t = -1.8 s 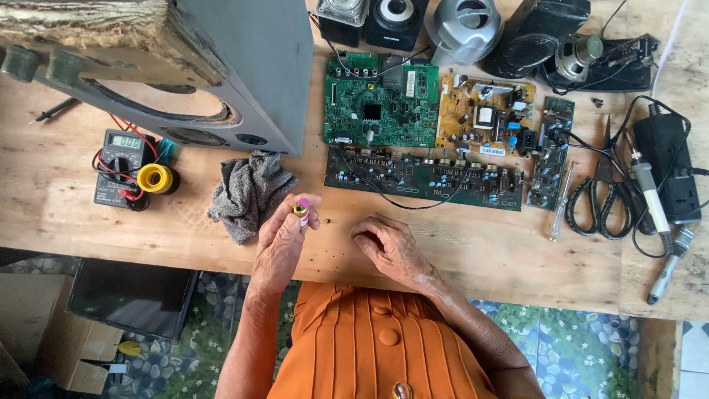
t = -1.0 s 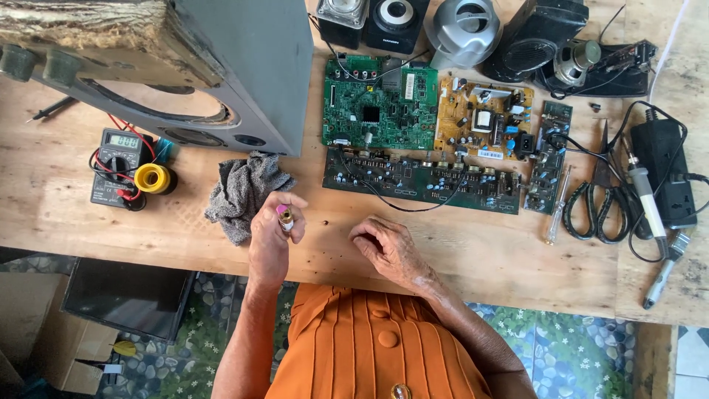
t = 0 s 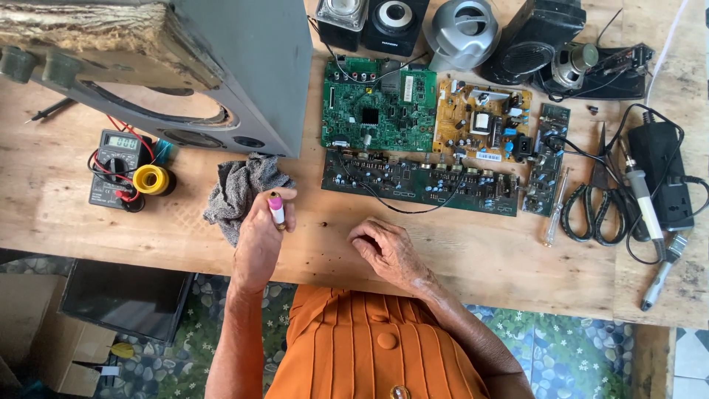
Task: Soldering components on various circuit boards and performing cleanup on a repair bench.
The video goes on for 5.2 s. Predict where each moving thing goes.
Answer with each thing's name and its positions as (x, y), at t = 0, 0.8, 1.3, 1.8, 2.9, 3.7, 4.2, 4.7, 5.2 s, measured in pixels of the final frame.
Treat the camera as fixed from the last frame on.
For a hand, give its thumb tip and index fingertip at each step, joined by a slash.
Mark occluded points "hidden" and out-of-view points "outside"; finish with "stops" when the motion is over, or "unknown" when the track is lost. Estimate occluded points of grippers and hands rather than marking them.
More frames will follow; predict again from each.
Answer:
pink and white lighter: (277, 211) (266, 217) (258, 215) (357, 208) (421, 194) (375, 156) (371, 171) (367, 174) (347, 163)
left hand: (283, 212)/(292, 196) (278, 211)/(273, 206) (271, 205)/(261, 204) (386, 201)/(363, 179) (452, 193)/(420, 183) (389, 155)/(371, 139) (386, 168)/(371, 152) (383, 172)/(375, 158) (363, 161)/(361, 156)
right hand: (355, 239)/(349, 239) (353, 239)/(348, 240) (355, 237)/(348, 239) (382, 212)/(355, 185) (434, 198)/(411, 173) (510, 200)/(506, 194) (443, 205)/(441, 212) (459, 168)/(456, 164) (342, 76)/(351, 64)

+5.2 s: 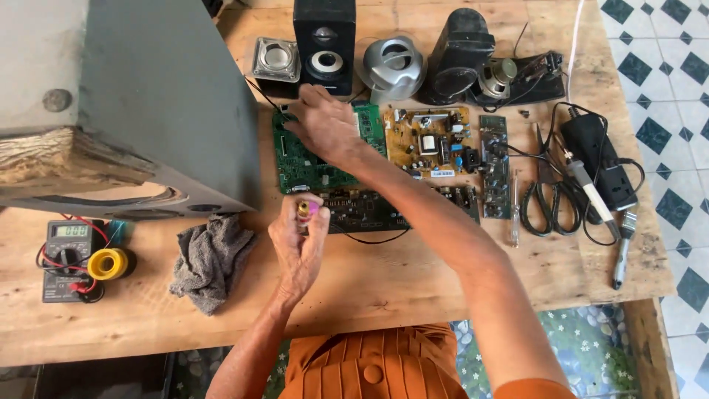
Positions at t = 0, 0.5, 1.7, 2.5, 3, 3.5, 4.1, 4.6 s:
pink and white lighter: (306, 211) (284, 131) (277, 92) (273, 92) (281, 87) (281, 91) stops
thin black speaker wire: (271, 103) hidden (295, 86) (291, 89) (295, 88) stops
left hand: (320, 206)/(318, 201) (287, 129)/(291, 123) (288, 84)/(283, 81) (288, 89)/(285, 85) (288, 88)/(282, 86) (290, 92)/(285, 92) (293, 87)/(288, 79) (295, 88)/(289, 88)
right hand: (289, 126)/(295, 114) (290, 98)/(291, 89) (293, 91)/(292, 85) (291, 92)/(291, 84) (300, 93)/(299, 91) (301, 93)/(299, 92) (303, 94)/(302, 92) (296, 96)/(296, 95)

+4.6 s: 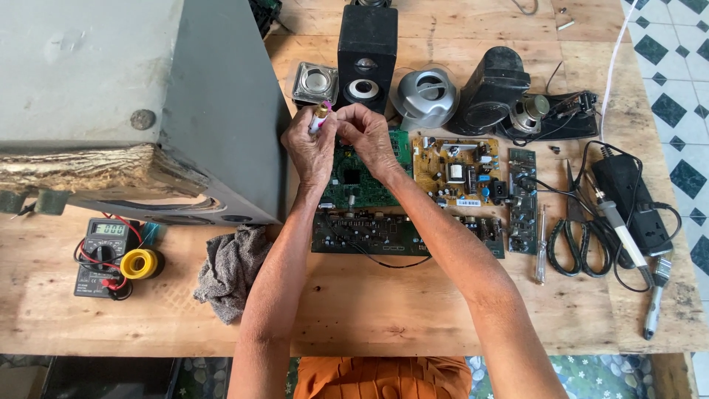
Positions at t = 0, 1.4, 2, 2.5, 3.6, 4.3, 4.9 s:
pink and white lighter: (319, 117) (320, 142) (318, 135) (322, 138) (322, 135) (324, 130) (322, 124)
left hand: (332, 113)/(327, 113) (334, 122)/(331, 146) (333, 125)/(329, 135) (336, 131)/(331, 138) (334, 129)/(320, 131) (336, 127)/(323, 130) (334, 121)/(321, 127)
right hand: (331, 120)/(332, 119) (327, 120)/(329, 117) (327, 122)/(328, 116) (332, 123)/(330, 117) (331, 121)/(336, 116) (331, 122)/(334, 120) (332, 120)/(347, 103)

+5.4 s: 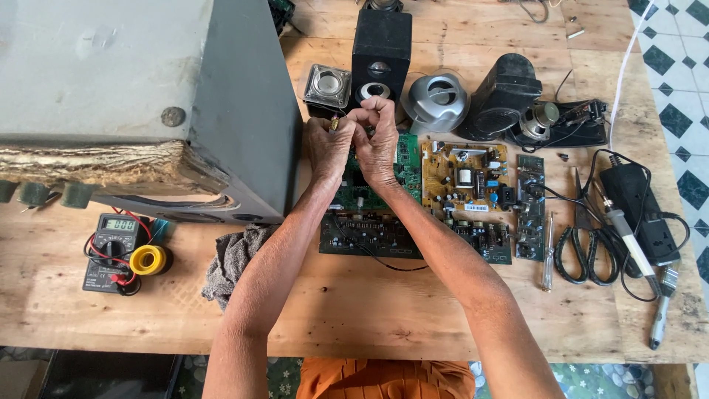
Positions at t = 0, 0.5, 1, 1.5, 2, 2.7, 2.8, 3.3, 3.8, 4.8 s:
pink and white lighter: (333, 125) (332, 133) (311, 127) (312, 126) (311, 125) (312, 128) (312, 131) (283, 249) (189, 277) (190, 282)
thin black speaker wire: (342, 115) (342, 115) (340, 122) (338, 121) (336, 123) (337, 124) (338, 124) (323, 120) (327, 138) (327, 138)
left hand: (348, 122)/(335, 128) (352, 122)/(331, 127) (331, 114)/(326, 128) (333, 114)/(332, 122) (333, 116)/(330, 127) (329, 117)/(324, 125) (331, 117)/(324, 124) (291, 258)/(292, 263) (197, 281)/(181, 268) (189, 297)/(195, 276)
right hand: (349, 118)/(362, 105) (349, 114)/(359, 102) (347, 123)/(345, 109) (340, 125)/(341, 114) (339, 126)/(338, 119) (336, 125)/(334, 123) (337, 124)/(335, 121) (327, 126)/(329, 117) (377, 192)/(371, 182) (706, 278)/(699, 269)

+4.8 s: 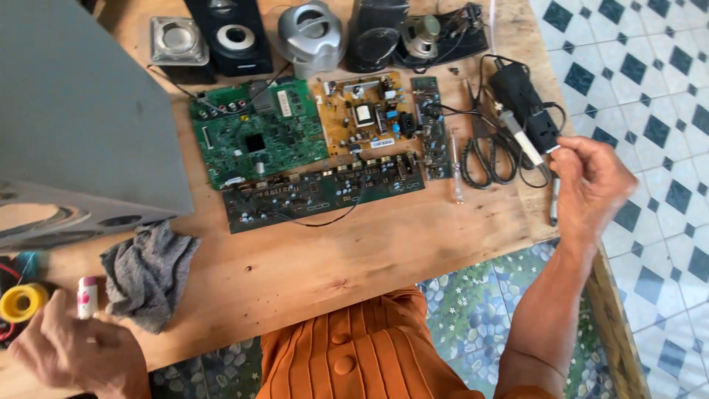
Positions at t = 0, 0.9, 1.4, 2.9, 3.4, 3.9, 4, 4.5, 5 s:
yellow spool: (21, 303) (21, 303) (21, 303) (21, 303) (19, 303) outside (16, 304) (46, 276) (38, 277)
left hand: (63, 321)/(62, 297) (321, 242)/(332, 228) (265, 266)/(280, 251) (25, 326)/outside (35, 316)/outside (2, 309)/outside (47, 308)/outside (73, 281)/(30, 266) (55, 309)/(33, 303)
right hand: (567, 146)/(561, 139) (509, 138)/(526, 129) (512, 138)/(523, 122) (393, 141)/(362, 147) (391, 144)/(361, 150) (385, 148)/(357, 153) (382, 149)/(356, 155) (382, 152)/(357, 159) (300, 131)/(284, 136)

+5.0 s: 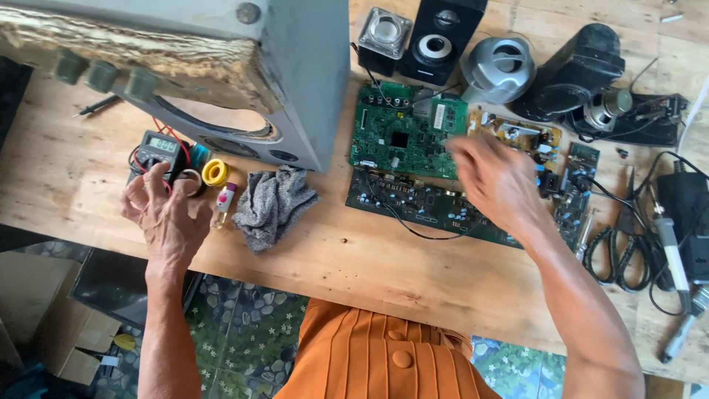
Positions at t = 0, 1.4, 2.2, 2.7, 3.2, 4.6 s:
yellow spool: (215, 172) (215, 172) (215, 172) (215, 172) (215, 172) (177, 177)
black tape roll: (189, 182) (165, 187) (329, 226) (359, 192) (183, 193) hidden
left hand: (207, 201)/(197, 190) (180, 198)/(173, 194) (323, 233)/(321, 237) (349, 207)/(342, 207) (196, 200)/(188, 204) (211, 215)/(202, 214)
right hand: (468, 151)/(452, 149) (379, 104)/(372, 110) (319, 212)/(307, 208) (353, 177)/(344, 176) (367, 163)/(364, 167) (182, 183)/(183, 182)

